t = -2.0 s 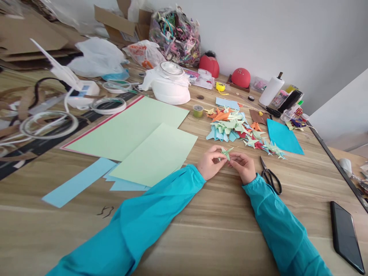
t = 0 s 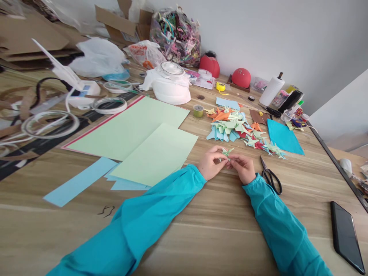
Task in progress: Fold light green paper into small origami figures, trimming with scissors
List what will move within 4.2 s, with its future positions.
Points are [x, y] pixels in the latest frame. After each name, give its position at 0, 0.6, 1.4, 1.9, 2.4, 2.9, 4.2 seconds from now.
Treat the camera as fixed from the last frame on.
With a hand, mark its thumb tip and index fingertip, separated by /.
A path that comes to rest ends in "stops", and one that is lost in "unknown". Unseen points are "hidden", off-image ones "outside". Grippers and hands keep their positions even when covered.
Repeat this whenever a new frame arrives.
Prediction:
small light green origami figure: [227, 154] [226, 153] [225, 152] [225, 151] [229, 151] [228, 155] [225, 163]
left hand: [228, 160]/[229, 161] [227, 160]/[228, 160] [226, 158]/[227, 158] [226, 159]/[228, 157] [229, 162]/[233, 159] [222, 146]/[219, 150] [228, 154]/[222, 154]
right hand: [230, 161]/[228, 157] [232, 159]/[233, 158] [232, 159]/[234, 156] [231, 158]/[231, 162] [238, 154]/[237, 155] [240, 155]/[239, 157] [234, 158]/[234, 161]

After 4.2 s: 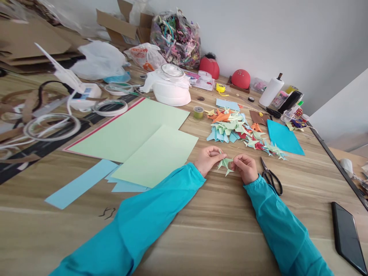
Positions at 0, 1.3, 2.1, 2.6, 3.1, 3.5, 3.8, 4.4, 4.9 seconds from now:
small light green origami figure: [225, 164] [229, 159] [229, 159] [230, 159] [232, 157] [231, 156] [231, 157] [230, 157] [229, 160]
left hand: [228, 155]/[223, 155] [230, 161]/[230, 159] [231, 161]/[231, 157] [230, 160]/[228, 157] [226, 154]/[228, 154] [229, 157]/[227, 154] [229, 160]/[228, 156] [227, 159]/[228, 156] [229, 161]/[230, 159]

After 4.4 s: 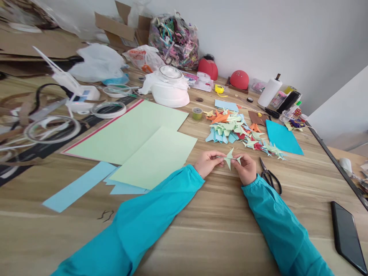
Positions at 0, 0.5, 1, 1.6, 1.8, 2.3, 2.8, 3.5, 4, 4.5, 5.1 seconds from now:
small light green origami figure: [229, 158] [228, 160] [227, 162] [228, 160] [229, 162] [231, 161] [272, 145] hidden hidden hidden hidden
light green paper sheet: [155, 158] [155, 158] [155, 158] [155, 158] [155, 158] [155, 158] [155, 158] [155, 158] [155, 158] [155, 151] [151, 117]
left hand: [226, 159]/[227, 157] [228, 162]/[229, 159] [227, 160]/[227, 162] [224, 158]/[226, 159] [224, 160]/[227, 162] [224, 158]/[227, 156] [224, 157]/[225, 154] [223, 159]/[226, 157] [203, 159]/[204, 151] [187, 156]/[184, 151] [151, 110]/[131, 132]
right hand: [231, 160]/[234, 159] [229, 162]/[230, 161] [228, 163]/[229, 163] [230, 162]/[232, 159] [231, 162]/[233, 157] [235, 163]/[234, 163] [262, 144]/[263, 145] [236, 168]/[232, 168] stops

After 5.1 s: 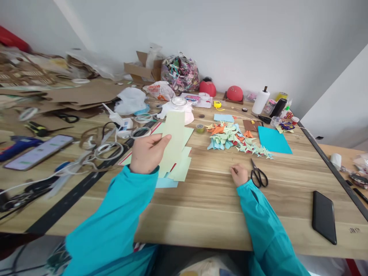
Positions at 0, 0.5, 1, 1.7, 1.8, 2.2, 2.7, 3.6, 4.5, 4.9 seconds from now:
light green paper sheet: [172, 142] [233, 172] [222, 167] [219, 164] [219, 164] [220, 159] [220, 162] stops
left hand: [171, 137]/[162, 149] [214, 170]/[217, 171] [211, 176]/[213, 176] [213, 178]/[215, 174] [211, 179]/[216, 176] [213, 170]/[214, 162] [220, 178]/[226, 173] stops
right hand: [231, 168]/[229, 170] [234, 174]/[231, 167] [235, 176]/[233, 176] [234, 179]/[232, 174] [234, 180]/[231, 175] [237, 175]/[239, 166] [235, 175]/[237, 167] [235, 173]/[232, 169] stops

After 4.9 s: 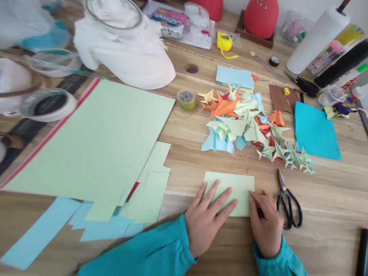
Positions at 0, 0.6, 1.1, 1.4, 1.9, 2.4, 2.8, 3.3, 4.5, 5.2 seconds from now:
left hand: [227, 212]/[237, 202] [227, 211]/[237, 202] [228, 212]/[237, 202] [228, 212]/[237, 202] [227, 212]/[236, 201] [233, 225]/[237, 201] [234, 230]/[237, 200] [228, 232]/[240, 206] [225, 230]/[238, 205] [237, 237]/[245, 207]

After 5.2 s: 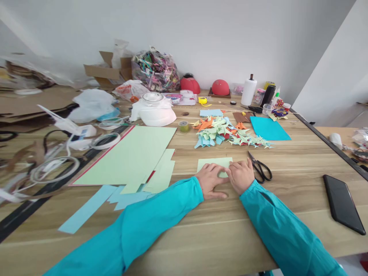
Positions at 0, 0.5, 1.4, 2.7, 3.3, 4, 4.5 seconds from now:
light green paper sheet: [215, 167] [215, 168] [214, 170] [213, 163] [213, 162] [210, 162] [215, 160]
left hand: [227, 199]/[231, 181] [233, 203]/[232, 182] [198, 202]/[204, 182] [221, 172]/[219, 177] [219, 172]/[220, 176] [217, 170]/[220, 172] [213, 167]/[215, 167]
right hand: [226, 169]/[228, 170] [228, 168]/[228, 169] [227, 174]/[228, 169] [223, 173]/[219, 174] [223, 174]/[220, 176] [226, 170]/[221, 170] [231, 166]/[226, 167]

